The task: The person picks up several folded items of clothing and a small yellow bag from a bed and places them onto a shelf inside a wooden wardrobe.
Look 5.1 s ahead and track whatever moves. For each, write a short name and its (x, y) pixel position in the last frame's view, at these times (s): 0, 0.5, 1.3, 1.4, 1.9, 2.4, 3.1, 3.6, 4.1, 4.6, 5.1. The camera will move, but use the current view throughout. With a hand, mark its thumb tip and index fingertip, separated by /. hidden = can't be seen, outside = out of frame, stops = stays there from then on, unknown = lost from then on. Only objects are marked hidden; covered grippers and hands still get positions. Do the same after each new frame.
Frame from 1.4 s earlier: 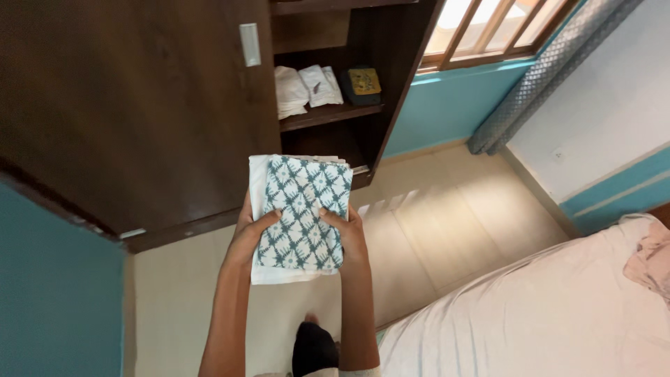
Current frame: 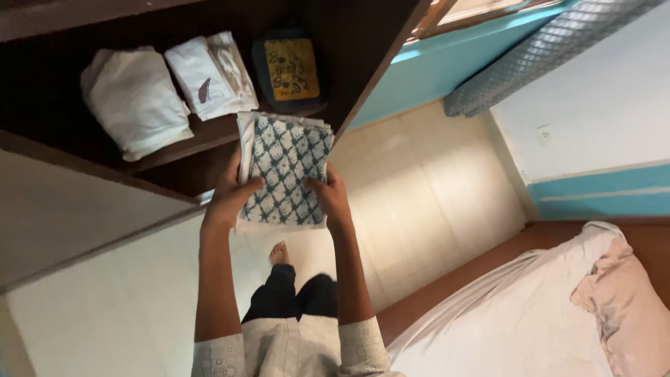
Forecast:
folded teal-patterned and white cloth stack: (284, 172) (289, 125) (270, 73) (276, 68) (264, 70) (264, 70) hidden hidden hidden hidden hidden
left hand: (264, 181)/(247, 142) (272, 144)/(251, 118) (259, 93)/(232, 67) (260, 94)/(228, 71) (287, 134)/(267, 114) (337, 129)/(343, 111) outside outside outside outside outside
right hand: (307, 183)/(306, 163) (309, 135)/(313, 112) (284, 65)/(297, 39) (292, 71)/(305, 48) (318, 115)/(322, 104) (406, 166)/(410, 154) outside outside outside outside outside

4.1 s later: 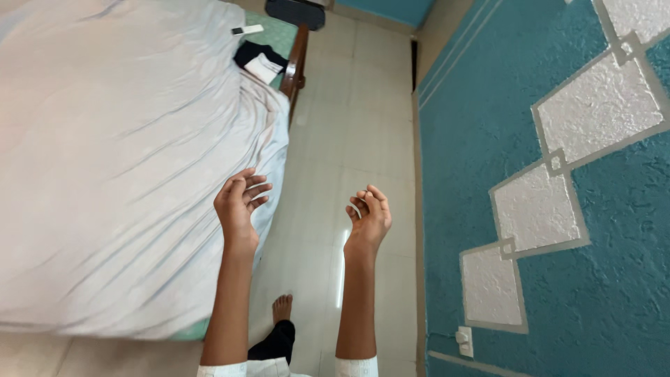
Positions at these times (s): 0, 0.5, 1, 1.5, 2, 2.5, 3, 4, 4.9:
folded white cloth with dark stripes: (263, 68) (263, 68) (263, 68) (263, 68) (263, 68) (285, 52) (288, 61) (269, 83) (356, 188)
left hand: (240, 178)/(253, 171) (271, 109)/(279, 105) (298, 14)/(301, 13) outside (304, 13)/(300, 11) (291, 56)/(280, 53) (287, 53)/(283, 57) (285, 15)/(272, 22) (418, 119)/(416, 146)
right hand: (369, 196)/(368, 187) (391, 121)/(390, 115) (415, 3)/(410, 0) outside (313, 1)/(315, 7) (296, 38)/(298, 37) (289, 42)/(290, 45) (287, 17)/(278, 23) (397, 120)/(386, 135)

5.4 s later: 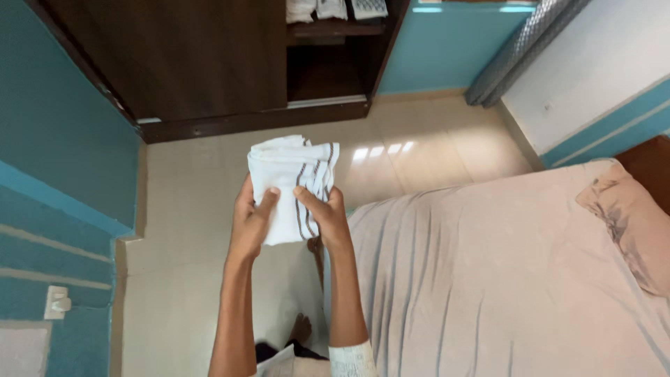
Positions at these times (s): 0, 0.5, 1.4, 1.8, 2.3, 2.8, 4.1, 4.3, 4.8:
folded white cloth with dark stripes: (292, 188) (287, 75) outside outside outside outside outside stops
left hand: (274, 188)/(268, 164) (272, 74)/(262, 50) outside outside outside (345, 5)/outside outside outside outside
right hand: (296, 189)/(296, 182) (290, 70)/(291, 71) outside outside outside outside outside outside outside

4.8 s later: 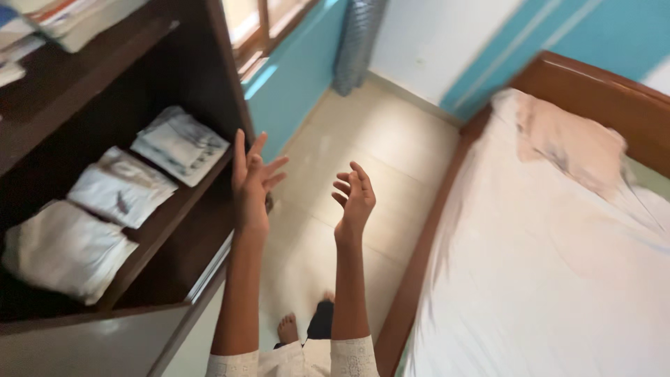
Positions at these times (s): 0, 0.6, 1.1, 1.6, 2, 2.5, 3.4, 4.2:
left hand: (256, 153)/(239, 133) (506, 294)/(491, 250) outside outside outside outside outside outside
right hand: (354, 174)/(350, 164) (572, 362)/(561, 341) outside outside outside unknown

